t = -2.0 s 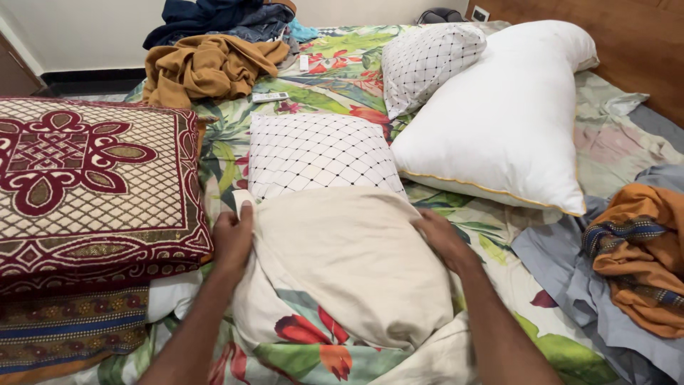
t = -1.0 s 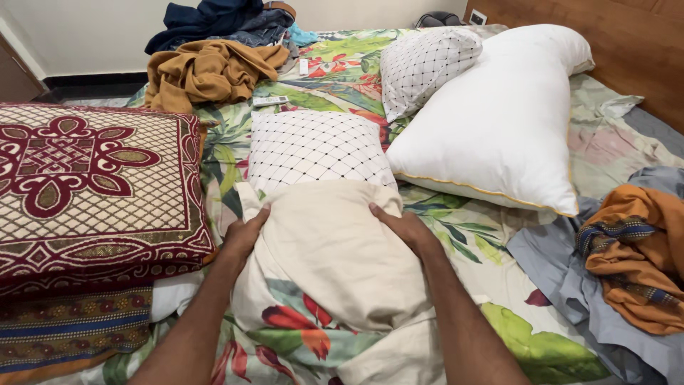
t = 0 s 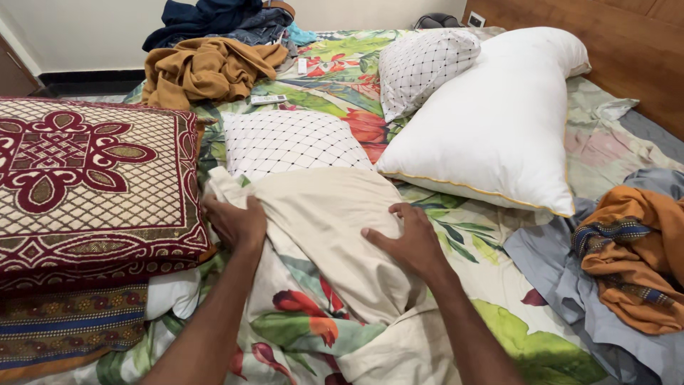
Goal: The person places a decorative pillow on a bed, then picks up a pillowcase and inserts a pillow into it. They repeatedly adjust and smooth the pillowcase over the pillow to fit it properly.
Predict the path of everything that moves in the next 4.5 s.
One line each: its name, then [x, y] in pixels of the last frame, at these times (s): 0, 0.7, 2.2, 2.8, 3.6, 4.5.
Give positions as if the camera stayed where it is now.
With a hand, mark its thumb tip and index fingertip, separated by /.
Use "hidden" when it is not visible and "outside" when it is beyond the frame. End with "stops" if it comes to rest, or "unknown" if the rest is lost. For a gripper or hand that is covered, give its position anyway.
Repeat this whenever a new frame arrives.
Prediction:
white lattice-patterned pillow: [295, 152] [296, 150] [292, 130] stops
cream pillowcase with floral side: [326, 262] [330, 258] [326, 242] [334, 241] [343, 250] [345, 262]
left hand: [253, 193]/[213, 192] [294, 220]/[261, 208] [273, 289]/[265, 274] [295, 285]/[285, 292] [314, 286]/[324, 274] [268, 287]/[271, 290]
right hand: [364, 235]/[392, 212] [352, 226]/[383, 217] [344, 277]/[379, 257] [405, 219]/[405, 223] [385, 292]/[380, 295] [466, 260]/[478, 274]

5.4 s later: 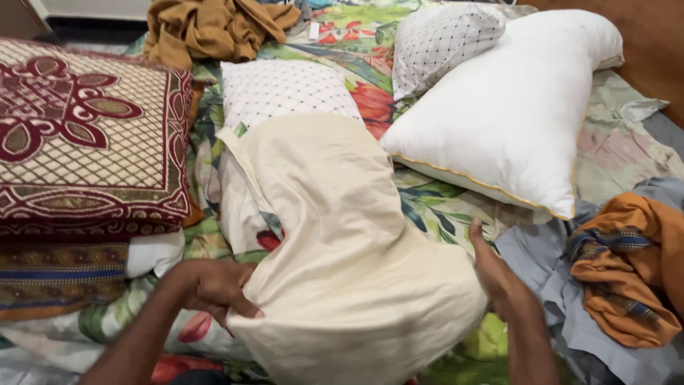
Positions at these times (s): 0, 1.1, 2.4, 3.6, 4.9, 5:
white lattice-patterned pillow: [289, 96] [280, 101] [296, 144] [292, 140] [275, 150] [276, 152]
cream pillowcase with floral side: [342, 251] [308, 248] [302, 279] [297, 276] [290, 287] [289, 287]
left hand: [261, 318]/[275, 286] [260, 182]/[228, 184] [229, 178]/[220, 175] [231, 163]/[243, 182] [273, 201]/[267, 175] [267, 204]/[257, 179]
right hand: [470, 229]/[460, 256] [345, 176]/[378, 180] [359, 179]/[363, 173] [354, 166]/[348, 181] [279, 205]/[288, 175] [283, 206]/[303, 174]

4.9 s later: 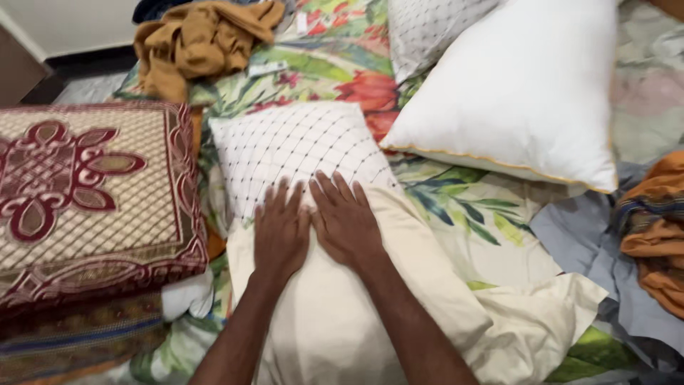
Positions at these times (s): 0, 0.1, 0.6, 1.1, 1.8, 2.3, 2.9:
cream pillowcase with floral side: [337, 294] [336, 294] [347, 284] [345, 290] [354, 288] [352, 293] [345, 291]
left hand: [306, 208]/[296, 182] [301, 212]/[287, 187] [277, 222]/[265, 199] [275, 223]/[263, 200] [334, 192]/[308, 170] [331, 192]/[319, 207] [322, 181]/[310, 207]
right hand: [313, 212]/[317, 179] [317, 212]/[333, 175] [372, 199]/[412, 169] [344, 220]/[377, 182] [347, 207]/[374, 170] [334, 183]/[354, 191] [346, 188]/[368, 176]

